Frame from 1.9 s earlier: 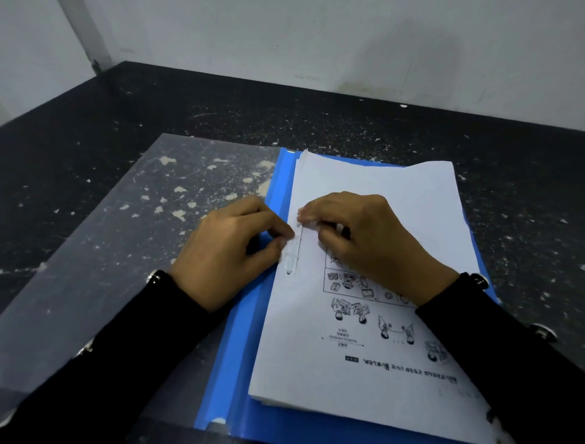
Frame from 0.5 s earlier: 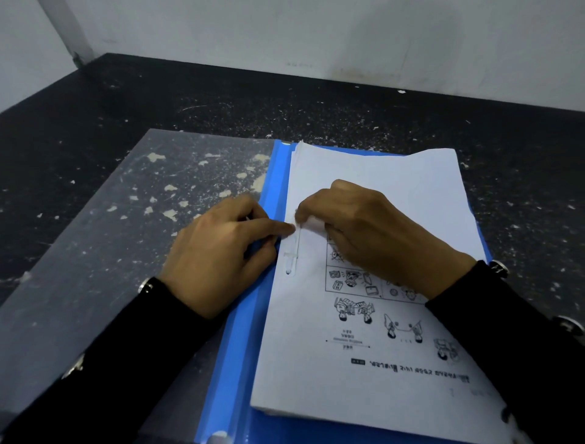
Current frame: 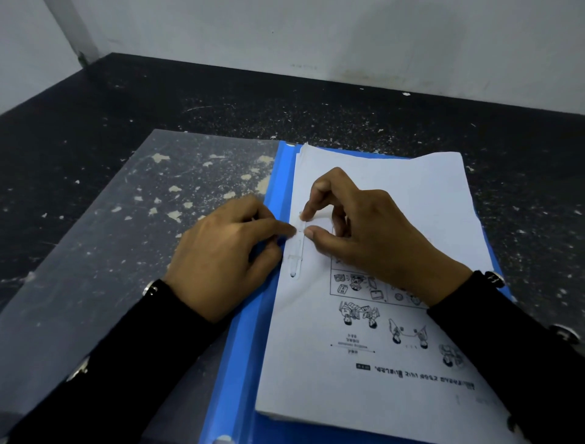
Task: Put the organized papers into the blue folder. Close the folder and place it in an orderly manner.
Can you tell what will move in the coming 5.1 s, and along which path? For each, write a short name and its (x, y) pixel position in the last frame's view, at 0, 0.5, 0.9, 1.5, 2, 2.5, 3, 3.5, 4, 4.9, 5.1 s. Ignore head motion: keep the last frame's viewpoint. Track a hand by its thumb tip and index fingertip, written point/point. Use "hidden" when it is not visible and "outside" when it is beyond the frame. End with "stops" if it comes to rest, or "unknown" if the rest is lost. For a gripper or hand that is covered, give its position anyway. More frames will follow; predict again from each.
blue folder with clear cover and papers: (350, 287) (350, 287) (350, 287) (350, 287) (350, 287) (354, 295) (357, 327) (387, 332) (392, 279) (379, 260) (379, 260)
left hand: (275, 236)/(292, 230) (272, 233)/(294, 221) (269, 228)/(290, 216) (207, 208)/(215, 199) (157, 260)/(124, 245) (126, 270)/(79, 233) (54, 206)/(60, 202) (171, 91)/(211, 80) (442, 264)/(439, 253) (348, 254)/(331, 204) (362, 268)/(335, 211)
right hand: (305, 229)/(314, 204) (308, 219)/(316, 201) (309, 218)/(319, 198) (329, 225)/(326, 218) (390, 269)/(393, 268) (419, 290)/(414, 270) (358, 238)/(363, 219) (380, 204)/(387, 183) (489, 207)/(465, 197) (462, 235)/(462, 204) (447, 231)/(454, 203)

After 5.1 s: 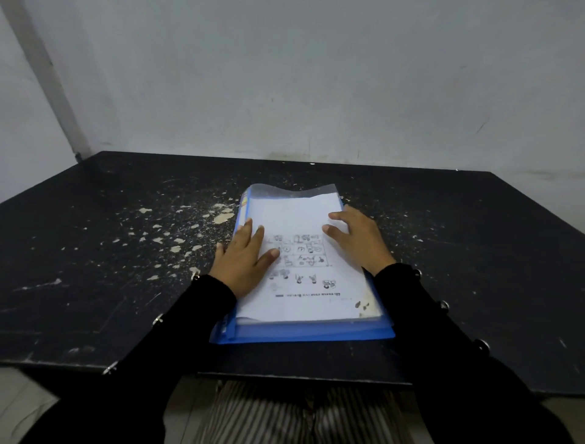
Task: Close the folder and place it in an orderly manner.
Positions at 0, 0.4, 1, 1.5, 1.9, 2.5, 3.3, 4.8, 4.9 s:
blue folder with clear cover and papers: (298, 258) (298, 258) (298, 260) (296, 246) (296, 245) (295, 238) (312, 224) (440, 208) (440, 206)
left hand: (276, 250)/(261, 224) (282, 254)/(267, 231) (275, 230)/(269, 211) (271, 214)/(271, 199) (260, 220)/(254, 203) (261, 208)/(256, 204) (274, 202)/(273, 206) (409, 190)/(394, 178) (408, 189)/(397, 179)
right hand: (324, 227)/(330, 214) (313, 241)/(325, 221) (312, 227)/(322, 214) (306, 211)/(320, 197) (326, 223)/(337, 216) (326, 226)/(344, 210) (349, 221)/(346, 211) (478, 198)/(487, 183) (476, 197)/(484, 182)

